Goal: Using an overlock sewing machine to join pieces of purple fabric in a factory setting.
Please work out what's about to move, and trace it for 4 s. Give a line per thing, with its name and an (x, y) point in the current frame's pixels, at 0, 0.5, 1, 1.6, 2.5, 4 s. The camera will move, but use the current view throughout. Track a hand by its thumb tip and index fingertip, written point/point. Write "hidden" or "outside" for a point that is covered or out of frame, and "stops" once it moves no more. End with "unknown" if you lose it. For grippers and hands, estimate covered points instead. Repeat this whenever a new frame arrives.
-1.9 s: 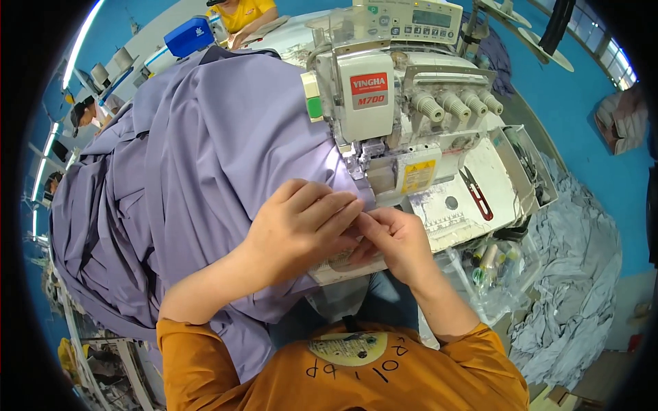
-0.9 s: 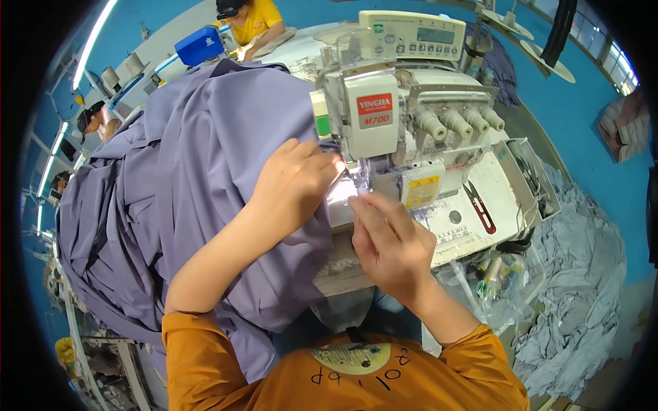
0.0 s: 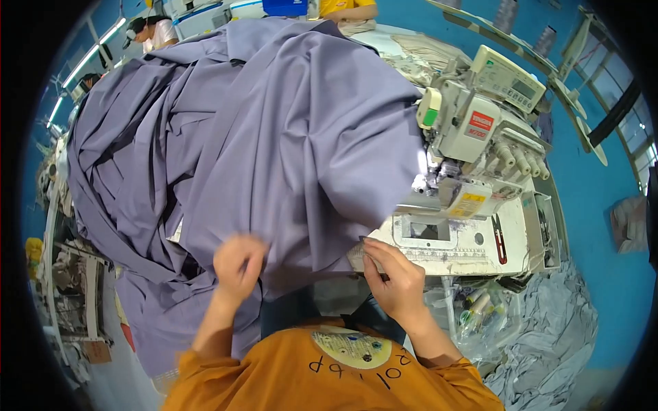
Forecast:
purple fabric piece: (314, 159) (286, 174) (200, 144) (209, 139) (243, 84) (243, 84)
purple fabric piece: (164, 324) (164, 324) (164, 324) (164, 324) (164, 324) (200, 311)
left hand: (259, 251)/(262, 250) (202, 267)/(219, 255) (41, 186)/(44, 177) (118, 130)/(105, 109) (160, 266)/(158, 266) (188, 295)/(178, 283)
right hand: (369, 257)/(370, 245) (320, 241)/(341, 209) (263, 97)/(268, 103) (249, 109)/(275, 60) (247, 187)/(252, 167) (273, 202)/(275, 189)

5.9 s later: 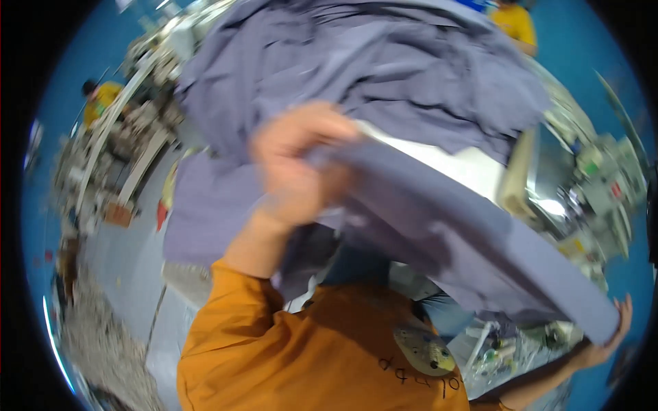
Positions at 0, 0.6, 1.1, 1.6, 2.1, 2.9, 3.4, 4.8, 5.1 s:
purple fabric piece: (442, 226) (460, 201) (469, 209) (484, 212) (470, 207) (515, 189) (519, 164) (514, 132) (519, 131)
left hand: (352, 160)/(351, 139) (502, 135)/(521, 97) (542, 214)/(549, 213) (545, 208)/(549, 205) (430, 228)/(440, 220) (524, 138)/(524, 132) (546, 88)/(539, 80) (531, 225)/(546, 228) (536, 222)/(551, 223)
right hand: (611, 317)/(625, 299) (546, 233)/(547, 225) (553, 240)/(566, 239) (541, 247)/(536, 241) (544, 237)/(530, 252) (549, 236)/(531, 241) (548, 237)/(530, 242) (543, 248)/(560, 235) (540, 249)/(560, 227)

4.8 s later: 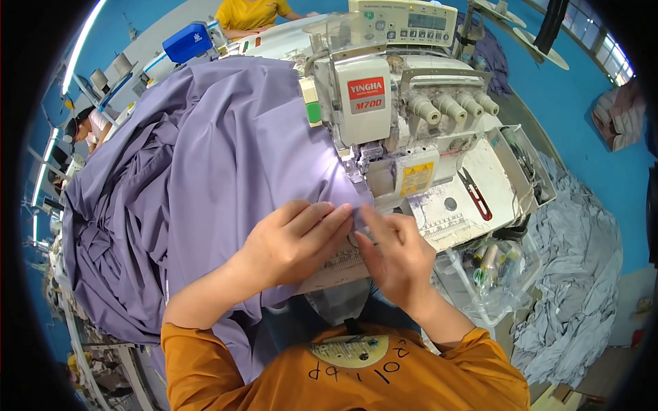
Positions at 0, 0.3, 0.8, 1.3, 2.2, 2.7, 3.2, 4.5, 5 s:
purple fabric piece: (242, 170) (245, 164) (216, 173) (202, 205) (212, 236) (178, 238) (139, 279) stops
purple fabric piece: (158, 365) (158, 365) (158, 365) (158, 365) (158, 365) (158, 365) (158, 365) (224, 366) (226, 362)
left hand: (325, 236)/(345, 219) (324, 231)/(342, 212) (310, 153)/(314, 146) (277, 147)/(277, 135) (206, 317)/(214, 306) unknown
right hand: (369, 230)/(371, 203) (372, 228)/(360, 199) (344, 193)/(333, 166) (321, 248)/(316, 236) (296, 270)/(292, 261) (303, 267)/(299, 261) stops

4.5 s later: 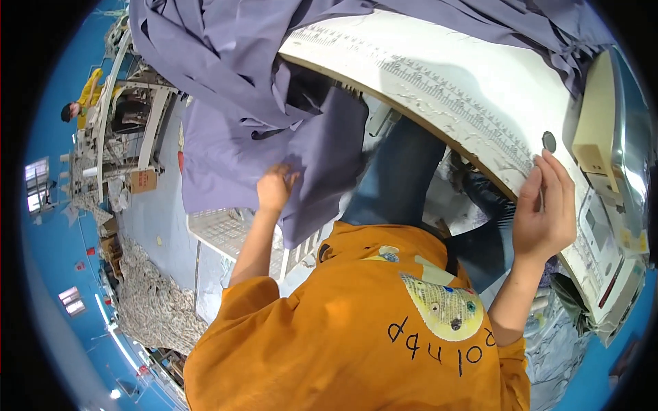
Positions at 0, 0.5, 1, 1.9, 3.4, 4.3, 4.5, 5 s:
purple fabric piece: (272, 164) (272, 158) (279, 156) (274, 156) (280, 161) (396, 244) (473, 278) hidden
left hand: (294, 172)/(289, 170) (292, 183)/(290, 184) (306, 151)/(302, 148) (295, 160)/(289, 150) (316, 170)/(307, 159) (328, 196)/(334, 184) (322, 163)/(310, 149) unknown
right hand: (540, 167)/(541, 157) (538, 173)/(541, 164) (535, 173)/(542, 165) (537, 169)/(542, 161) (537, 168)/(540, 160) (480, 282)/(479, 259) (595, 329)/(611, 311) (543, 352)/(562, 339)

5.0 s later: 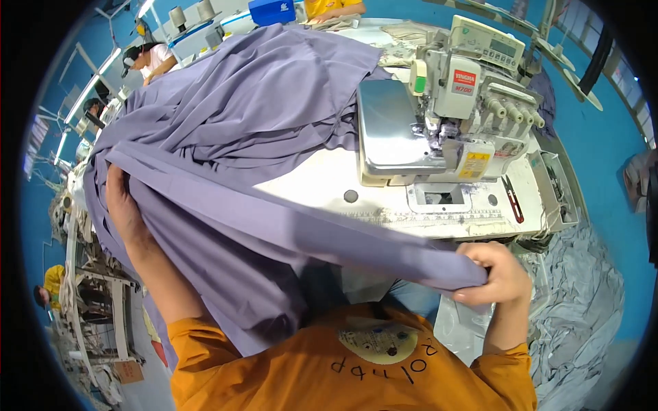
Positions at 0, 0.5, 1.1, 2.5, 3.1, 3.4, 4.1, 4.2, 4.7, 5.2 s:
purple fabric piece: (278, 236) (312, 188) (345, 200) (370, 204) (368, 163) (366, 146) (346, 114) (345, 115) (354, 112) (355, 104)
left hand: (110, 163)/(118, 148) (182, 112)/(179, 107) (404, 170)/(394, 150) (309, 227)/(299, 224) (323, 110)/(317, 110) (332, 63)/(322, 60) outside (341, 2)/outside (400, 193)/(418, 178) (400, 175)/(417, 161)
right hand: (457, 295)/(462, 275) (444, 195)/(447, 181) (436, 196)/(444, 171) (431, 179)/(418, 196) (429, 182)/(417, 195) (430, 181)/(415, 193) (429, 181)/(415, 193) (430, 180)/(416, 193) (428, 183)/(415, 193) (429, 190)/(434, 166)

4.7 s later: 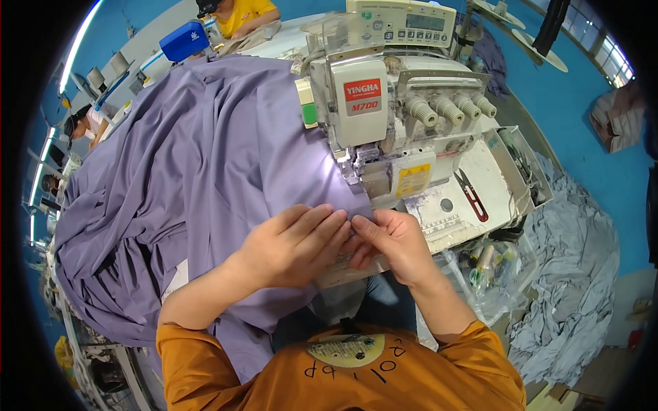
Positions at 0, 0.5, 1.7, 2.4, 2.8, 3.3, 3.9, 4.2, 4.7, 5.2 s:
purple fabric piece: (247, 170) (242, 163) (245, 214) (250, 215) (202, 286) (163, 230) (145, 326) stops
purple fabric piece: (180, 385) (180, 385) (180, 385) (180, 385) (180, 385) (180, 385) (227, 367) (227, 366) (219, 359) (223, 364)
left hand: (324, 244)/(341, 223) (319, 224)/(335, 203) (257, 341)/(279, 339) (239, 315)/(240, 311) (87, 324)/(85, 313) (70, 264)/(62, 261) (252, 367)/(250, 368) (240, 362)/(239, 364) (248, 363)/(233, 346) (271, 372)/(269, 366)
right hand: (356, 222)/(346, 233) (361, 228)/(357, 205) (319, 278)/(315, 273) (310, 276)/(302, 257) (257, 267)/(250, 241) unknown

